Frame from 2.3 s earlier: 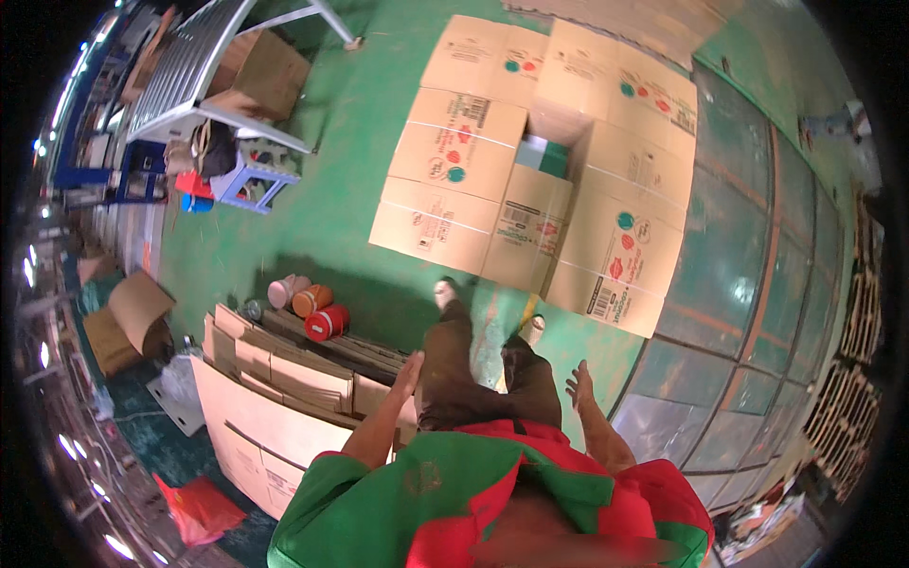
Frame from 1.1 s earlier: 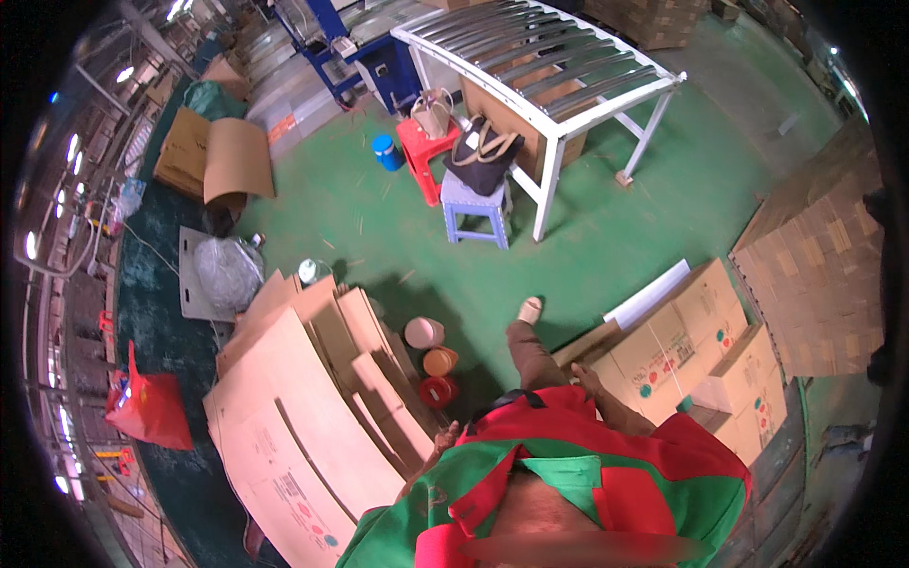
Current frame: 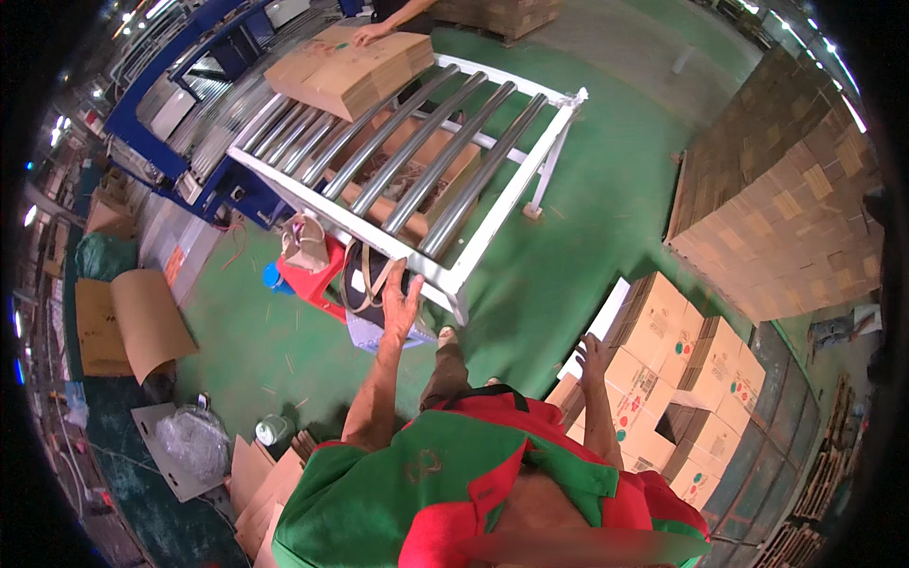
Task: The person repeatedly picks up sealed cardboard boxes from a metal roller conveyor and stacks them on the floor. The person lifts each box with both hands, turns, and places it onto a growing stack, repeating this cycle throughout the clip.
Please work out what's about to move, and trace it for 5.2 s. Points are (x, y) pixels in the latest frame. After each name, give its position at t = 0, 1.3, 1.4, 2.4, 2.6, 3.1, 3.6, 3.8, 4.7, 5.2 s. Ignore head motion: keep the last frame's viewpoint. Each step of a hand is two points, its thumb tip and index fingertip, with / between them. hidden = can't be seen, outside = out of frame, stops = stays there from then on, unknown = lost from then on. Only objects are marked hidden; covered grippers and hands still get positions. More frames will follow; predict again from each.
strapped bundle of flat printed cartons: (349, 68) (482, 85) (486, 87) (547, 194) (580, 241) (691, 438) (673, 455) (667, 445) (652, 447) (636, 432)
left hand: (421, 278)/(403, 261) (360, 89)/(369, 93) (360, 90)/(368, 94) (392, 111)/(403, 121) (394, 129)/(406, 138) (530, 178)/(533, 190) (580, 262)/(581, 277) (550, 270)/(553, 282) (504, 281)/(510, 296) (491, 292)/(501, 308)
right hand: (590, 337)/(587, 334) (559, 163)/(559, 170) (564, 165)/(561, 172) (605, 314)/(589, 305) (627, 364)/(616, 346) (672, 530)/(681, 494) (640, 521)/(635, 499) (650, 515)/(644, 495) (651, 521)/(641, 504) (632, 531)/(614, 510)

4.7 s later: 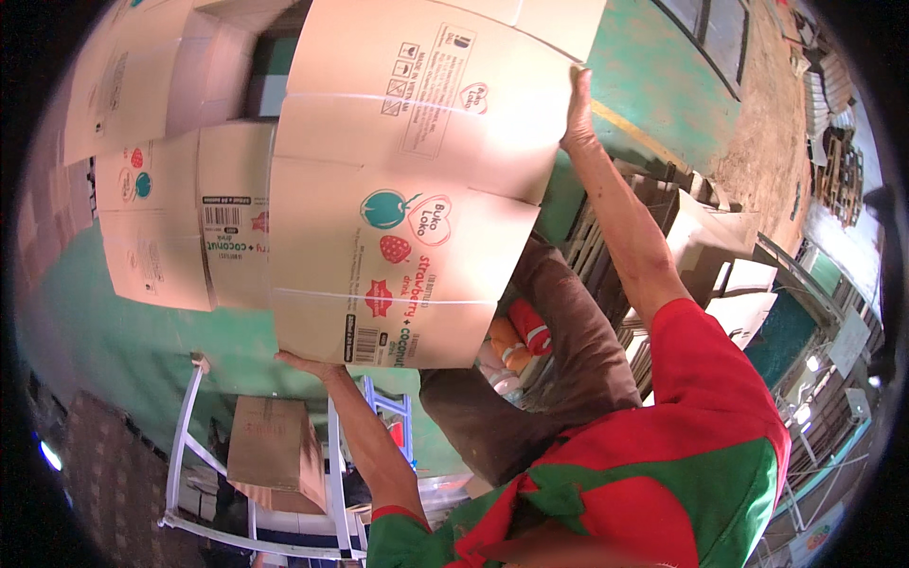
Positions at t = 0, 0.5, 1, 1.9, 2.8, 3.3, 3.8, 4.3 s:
strapped bundle of flat printed cartons: (419, 177) (391, 211) (399, 204) (383, 249) stops
left hand: (274, 356)/(284, 322) (290, 364)/(300, 323) (322, 335)/(333, 305) (392, 376)/(393, 360) (297, 523)/(287, 540) (306, 517)/(298, 534) (316, 540)/(320, 551) (326, 535)/(331, 547)
right hand: (590, 70)/(554, 63) (600, 100)/(555, 101) (538, 167)/(507, 166) (577, 233)/(569, 223) (386, 416)/(397, 383) (308, 401)/(329, 364) (207, 359)/(225, 333) (172, 361)/(182, 330)

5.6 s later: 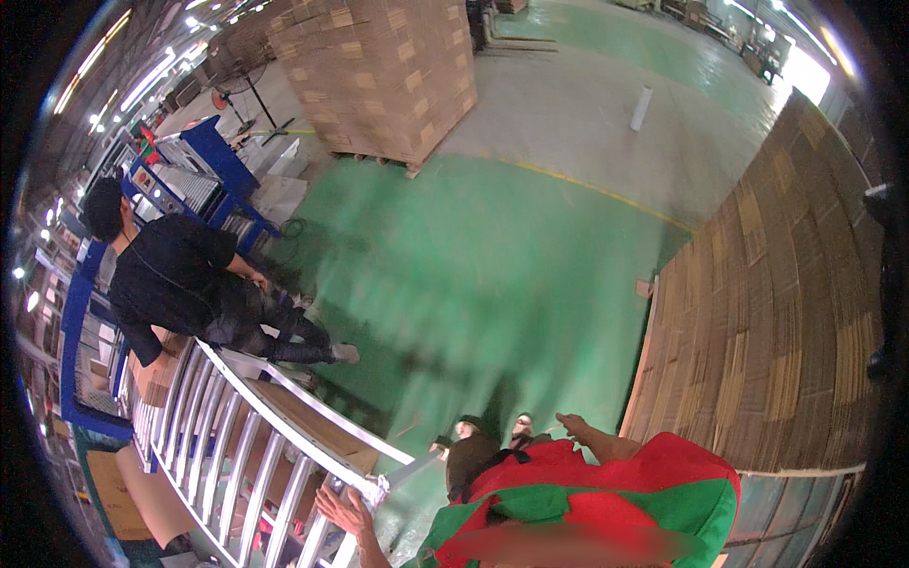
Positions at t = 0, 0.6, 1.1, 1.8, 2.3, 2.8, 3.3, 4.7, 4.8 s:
strapped bundle of flat printed cartons: (156, 369) (156, 369) (156, 369) (156, 369) (156, 369) (156, 369) (273, 478) (329, 501) (328, 507)
left hand: (350, 489)/(322, 487) (360, 496)/(330, 492) (360, 499)/(332, 504) (355, 509)/(332, 524) (347, 511)/(333, 531) (311, 476)/(315, 494) (337, 518)/(346, 517) outside outside
right hand: (553, 415)/(561, 418) (487, 383)/(490, 372) (399, 368)/(409, 366) (308, 369)/(314, 369) (273, 374)/(277, 374) (246, 369)/(247, 368) (198, 362)/(195, 351) (232, 472)/(249, 470) (237, 484)/(254, 481)

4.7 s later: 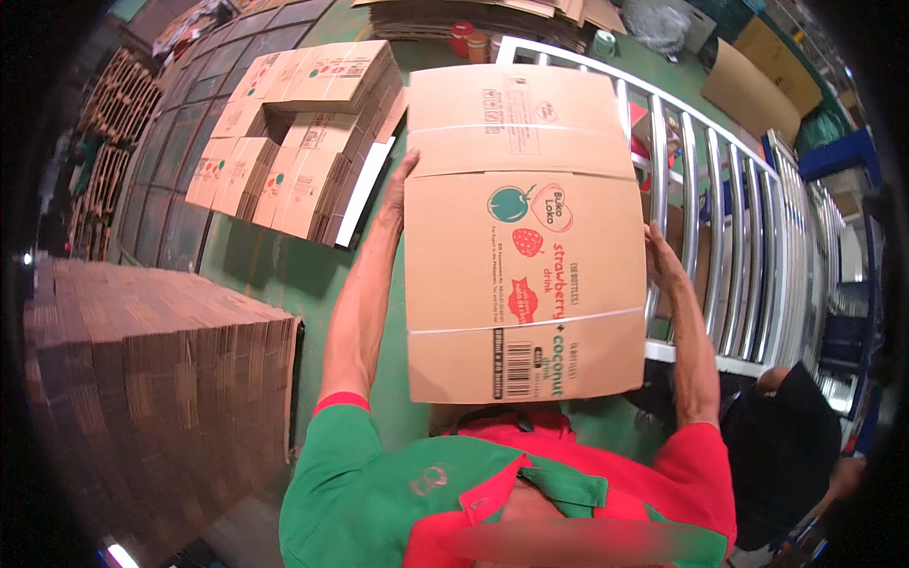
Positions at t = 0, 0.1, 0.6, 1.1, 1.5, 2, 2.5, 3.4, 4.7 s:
strapped bundle of flat printed cartons: (521, 227) (521, 221) (582, 159) (635, 157) (641, 138) (609, 65) (219, 166) (260, 154) (292, 185)
left hand: (416, 151)/(438, 149) (420, 148)/(440, 147) (357, 27)/(389, 23) (375, 130)/(402, 99) (417, 159)/(443, 137) (137, 275)/(123, 156) (137, 318)/(143, 274) (222, 278)/(235, 268) (232, 271)/(250, 274)
right hand: (647, 227)/(629, 233) (637, 211)/(620, 218) (763, 245)/(740, 208) (759, 297)/(752, 263) (737, 310)/(730, 277) (682, 296)/(723, 236) (501, 141)/(501, 67) (365, 125)/(367, 132) (385, 121)/(391, 130)

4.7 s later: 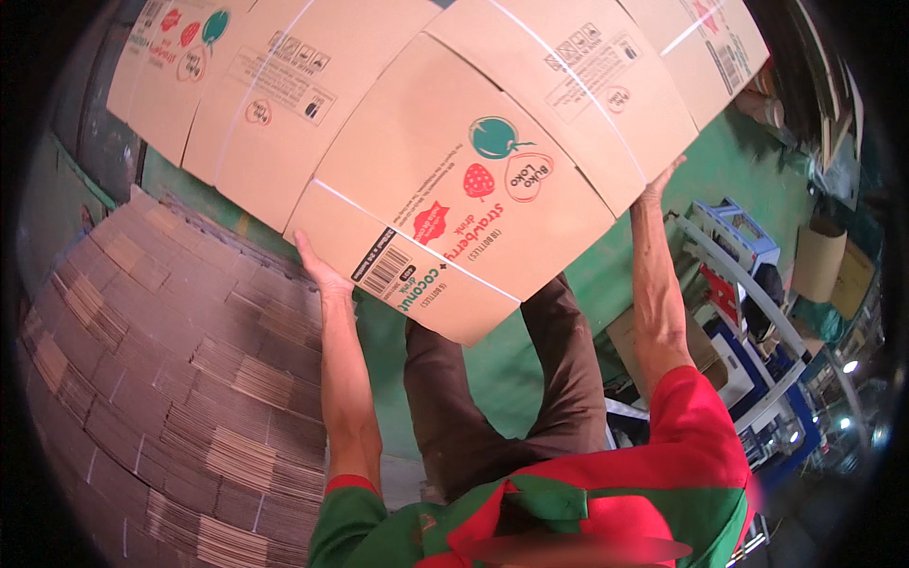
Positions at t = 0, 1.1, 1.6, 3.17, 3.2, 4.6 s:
strapped bundle of flat printed cartons: (504, 142) (501, 146) (616, 232) (656, 241) (653, 236) (672, 534)
right hand: (687, 158)/(660, 132) (653, 192)/(615, 168) (631, 194)/(590, 163) (614, 196)/(595, 174) (614, 196)/(594, 174) (485, 414)/(470, 400)

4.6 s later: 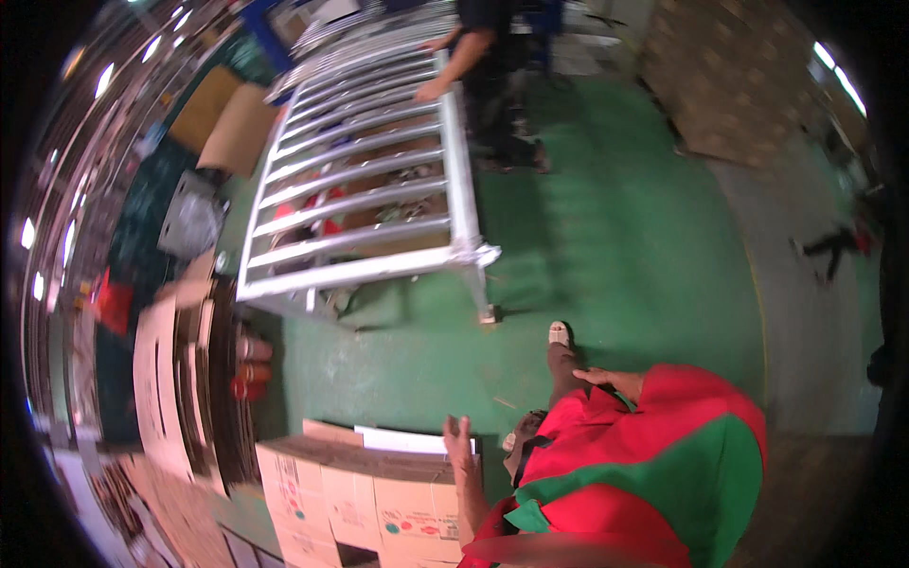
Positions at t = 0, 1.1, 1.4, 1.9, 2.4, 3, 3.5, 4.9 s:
left hand: (467, 419)/(450, 415) (414, 232)/(395, 232) (418, 232)/(398, 231) (419, 232)/(402, 230) stops
right hand: (568, 369)/(580, 367) (641, 394)/(621, 318) (620, 384)/(597, 314) (614, 371)/(590, 306) unknown

